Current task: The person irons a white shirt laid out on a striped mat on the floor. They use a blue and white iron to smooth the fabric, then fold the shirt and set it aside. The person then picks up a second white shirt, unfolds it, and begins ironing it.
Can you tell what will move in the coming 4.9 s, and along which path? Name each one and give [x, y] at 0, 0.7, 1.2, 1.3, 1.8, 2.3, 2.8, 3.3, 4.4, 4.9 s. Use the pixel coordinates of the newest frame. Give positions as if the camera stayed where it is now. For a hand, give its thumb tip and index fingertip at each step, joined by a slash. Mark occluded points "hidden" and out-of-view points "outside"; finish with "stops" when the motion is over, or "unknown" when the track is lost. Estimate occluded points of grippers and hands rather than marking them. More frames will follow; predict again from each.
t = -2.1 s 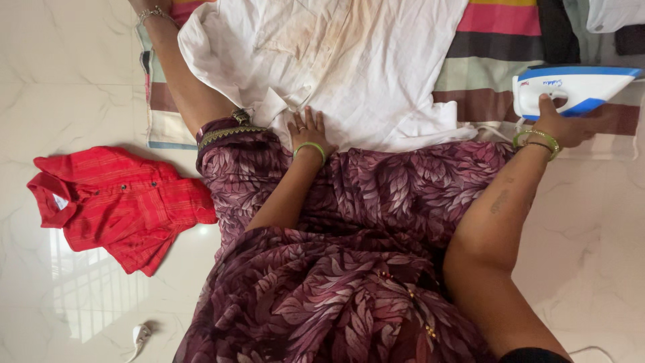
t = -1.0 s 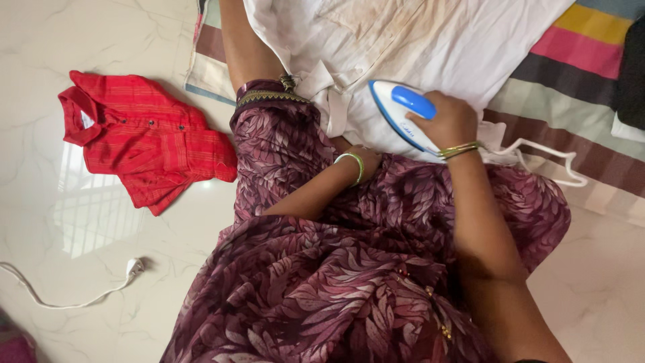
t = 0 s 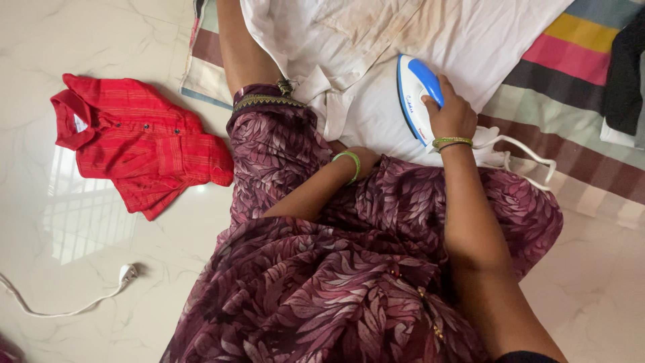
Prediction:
blue and white iron: [422, 100] [439, 90] [429, 92] [461, 86] [439, 103] [539, 96] [453, 67] [545, 43] [576, 34] [640, 18]
left hand: [378, 169]/[377, 164] [380, 168]/[380, 163] [381, 167]/[381, 162] [381, 166]/[380, 162] [380, 131]/[386, 121] [397, 101]/[382, 69] [398, 101]/[378, 70] [400, 100]/[380, 72] [453, 114]/[457, 82] [531, 135]/[537, 83]
right hand: [421, 99]/[438, 74] [436, 89]/[456, 65] [432, 93]/[450, 68] [464, 87]/[487, 65] [445, 105]/[467, 75] [542, 99]/[575, 72] [459, 76]/[474, 42] [545, 45]/[581, 13] [579, 46]/[617, 6] [638, 37]/outside

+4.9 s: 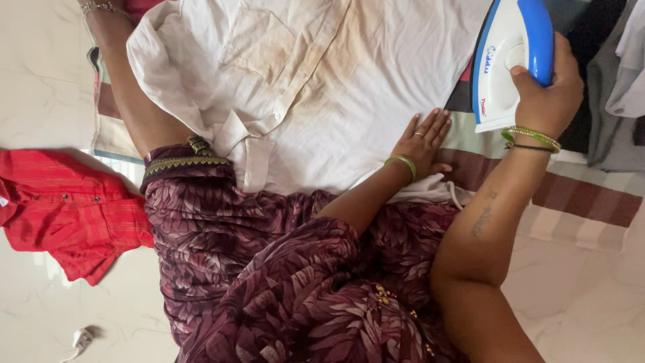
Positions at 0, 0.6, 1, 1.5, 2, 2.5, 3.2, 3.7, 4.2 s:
blue and white iron: [511, 61] [355, 108] [379, 77] [422, 73] [390, 73] [483, 74] [388, 79] [394, 75] [417, 83]
left hand: [450, 168]/[445, 118] [308, 114]/[281, 86] [314, 126]/[279, 99] [315, 125]/[282, 99] [317, 127]/[285, 101] stops
right hand: [514, 77]/[546, 37] [368, 124]/[363, 87] [388, 85]/[398, 49] [424, 83]/[441, 45] [398, 80]/[413, 44] [484, 76]/[517, 50] [394, 88]/[407, 51] [410, 92]/[420, 55] [422, 94]/[438, 76]

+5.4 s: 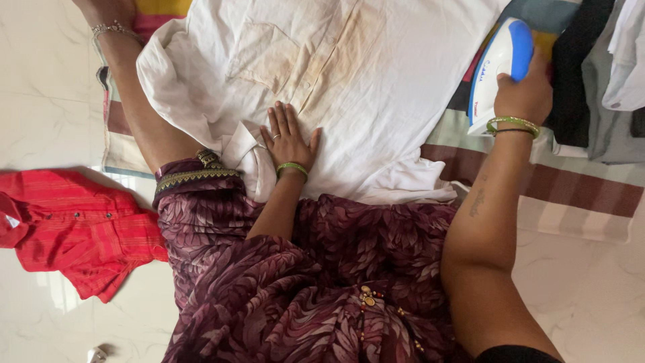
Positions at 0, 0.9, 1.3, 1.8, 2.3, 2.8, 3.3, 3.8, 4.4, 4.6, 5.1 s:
blue and white iron: [500, 73] [361, 95] [415, 66] [494, 74] [353, 94] [392, 69] [477, 65] [375, 75] [463, 54] [494, 65] [379, 68]
right hand: [499, 76]/[536, 42] [374, 108]/[371, 68] [422, 75]/[440, 35] [495, 77]/[529, 47] [365, 105]/[373, 64] [399, 78]/[415, 37] [479, 69]/[511, 38] [384, 84]/[395, 42] [470, 61]/[502, 28] [494, 67]/[527, 36] [388, 75]/[404, 34]

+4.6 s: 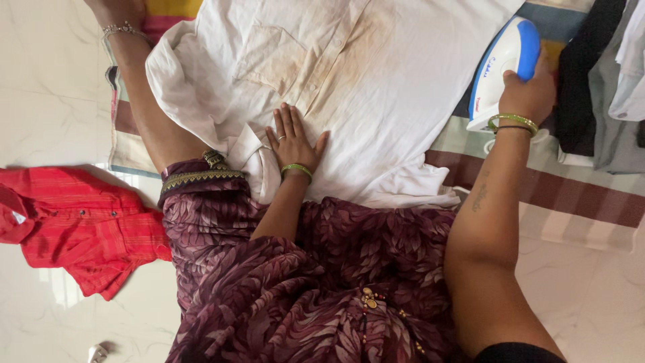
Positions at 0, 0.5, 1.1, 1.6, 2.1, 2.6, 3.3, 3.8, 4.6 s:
blue and white iron: [504, 73] [389, 74] [502, 67] [406, 64] [458, 54] [479, 53] [398, 73] [402, 46] [471, 32]
right hand: [504, 75]/[538, 45] [397, 81]/[414, 41] [507, 70]/[536, 43] [412, 71]/[434, 33] [463, 59]/[493, 28] [480, 59]/[515, 26] [419, 119]/[422, 54] [408, 91]/[431, 33] [462, 65]/[503, 22]

